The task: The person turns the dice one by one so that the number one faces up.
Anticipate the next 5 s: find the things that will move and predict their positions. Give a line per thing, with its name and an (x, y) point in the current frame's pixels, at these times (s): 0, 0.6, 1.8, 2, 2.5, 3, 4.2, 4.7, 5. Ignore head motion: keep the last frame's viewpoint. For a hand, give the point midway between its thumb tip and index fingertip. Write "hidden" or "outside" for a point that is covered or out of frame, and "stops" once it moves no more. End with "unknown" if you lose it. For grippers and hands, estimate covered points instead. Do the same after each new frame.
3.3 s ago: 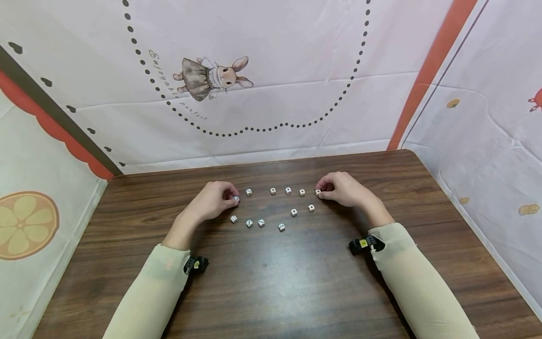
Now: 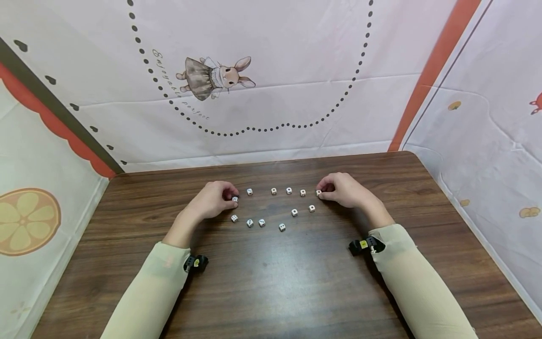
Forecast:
left hand: (233, 201) (233, 201) (231, 200) (230, 200) (229, 200) (232, 199) (248, 192) stops

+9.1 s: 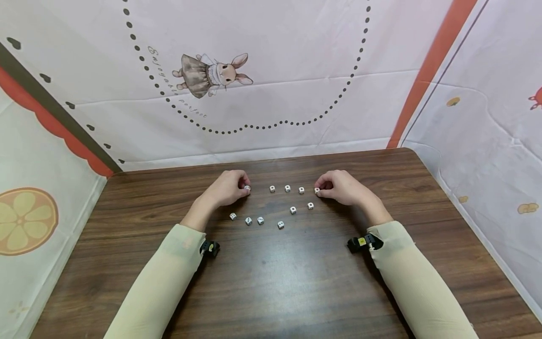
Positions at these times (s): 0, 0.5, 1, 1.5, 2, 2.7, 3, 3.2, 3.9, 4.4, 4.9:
left hand: (244, 189) (244, 190) (243, 190) (242, 190) (242, 190) (236, 188) (231, 193) (229, 198) (228, 212) (229, 216) (230, 217)

